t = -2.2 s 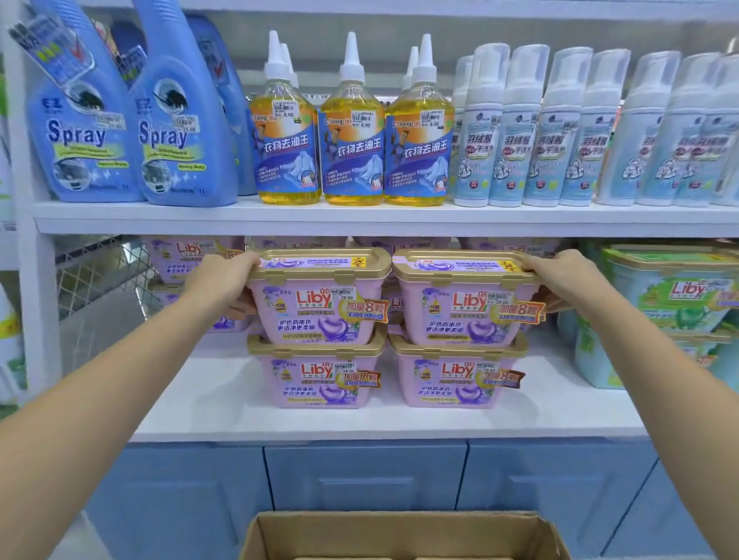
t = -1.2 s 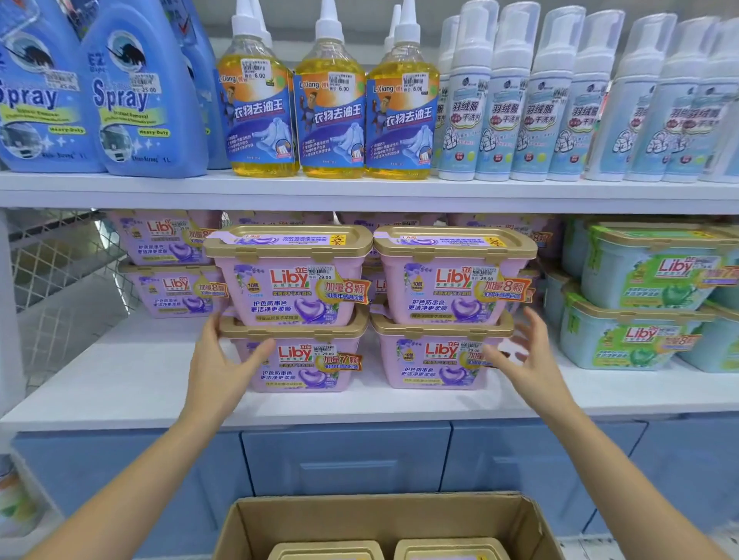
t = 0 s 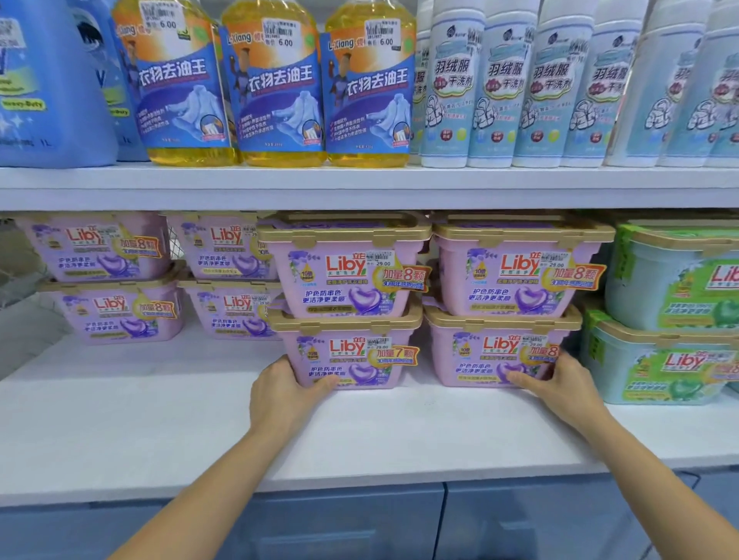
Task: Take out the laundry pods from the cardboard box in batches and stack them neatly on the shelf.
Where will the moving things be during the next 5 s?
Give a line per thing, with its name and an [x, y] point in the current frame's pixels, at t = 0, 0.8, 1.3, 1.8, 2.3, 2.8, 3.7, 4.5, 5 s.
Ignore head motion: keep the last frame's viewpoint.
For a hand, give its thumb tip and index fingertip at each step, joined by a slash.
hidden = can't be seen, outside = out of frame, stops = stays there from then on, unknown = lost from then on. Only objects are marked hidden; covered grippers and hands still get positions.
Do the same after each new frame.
pink laundry pod tub: [344, 268] [355, 265] [363, 263] stops
pink laundry pod tub: [344, 350] [355, 344] [358, 318] stops
pink laundry pod tub: [499, 348] [506, 346] [515, 333] stops
pink laundry pod tub: outside outside outside outside outside outside [200, 470] [253, 383] [251, 371]
pink laundry pod tub: outside outside outside outside outside outside [482, 481] [427, 388] [418, 391]
left hand: [336, 373]/[311, 371] [342, 371]/[311, 366] [264, 495]/[241, 440] outside outside outside [58, 469]/[60, 514] [141, 359]/[151, 401] [112, 425]/[123, 407]
right hand: [500, 371]/[523, 353] [523, 373]/[546, 360] [543, 492]/[560, 450] outside outside outside [568, 409]/[582, 462] [504, 342]/[517, 390] [543, 425]/[533, 431]

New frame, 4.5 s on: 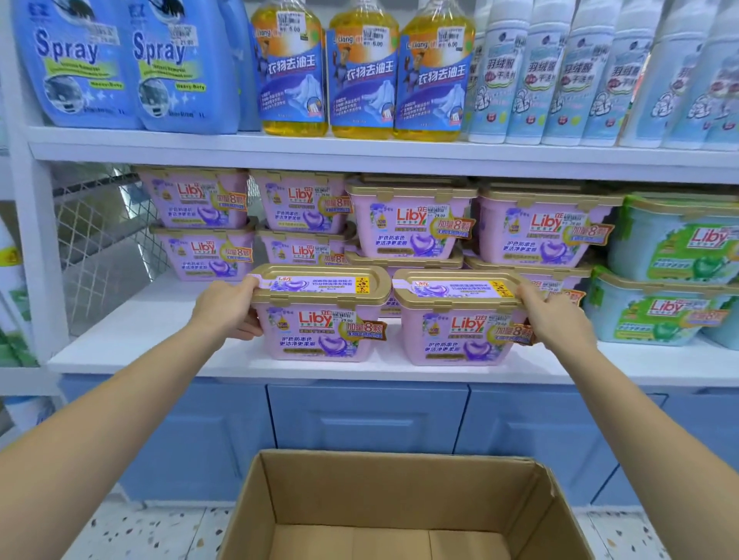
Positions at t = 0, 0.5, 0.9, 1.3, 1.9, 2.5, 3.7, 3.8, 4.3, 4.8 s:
pink laundry pod tub: outside outside outside outside outside outside [302, 404] [295, 370] [299, 209] [313, 222]
pink laundry pod tub: outside outside outside outside outside outside [553, 375] [562, 344] [529, 206] [492, 232]
left hand: [257, 277]/[263, 308] [251, 314]/[246, 309] [294, 547]/[288, 502] outside outside outside [224, 342]/[208, 394] [218, 306]/[209, 357] [221, 170]/[218, 220] [255, 193]/[244, 224]
right hand: [523, 280]/[529, 320] [548, 330]/[540, 343] [541, 542]/[542, 522] outside outside outside [621, 319]/[639, 365] [629, 281]/[639, 327] [592, 162]/[595, 211] [539, 199]/[553, 224]

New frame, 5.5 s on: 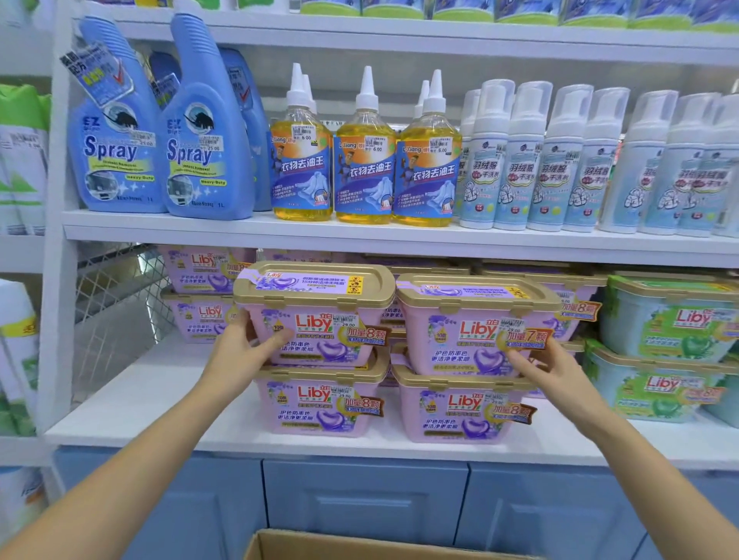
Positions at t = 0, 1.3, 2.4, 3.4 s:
pink laundry pod tub: [320, 396] [311, 394] [145, 376] [170, 344]
pink laundry pod tub: [462, 404] [463, 402] [295, 383] [293, 351]
pink laundry pod tub: [314, 314] [312, 315] [144, 301] [167, 282]
pink laundry pod tub: [476, 326] [477, 324] [304, 308] [299, 284]
left hand: [290, 329]/[276, 313] [308, 414]/[277, 390] [150, 399]/[117, 370] [171, 361]/[152, 344]
right hand: [502, 347]/[504, 337] [476, 428]/[490, 429] [304, 405]/[326, 399] [302, 367]/[323, 364]

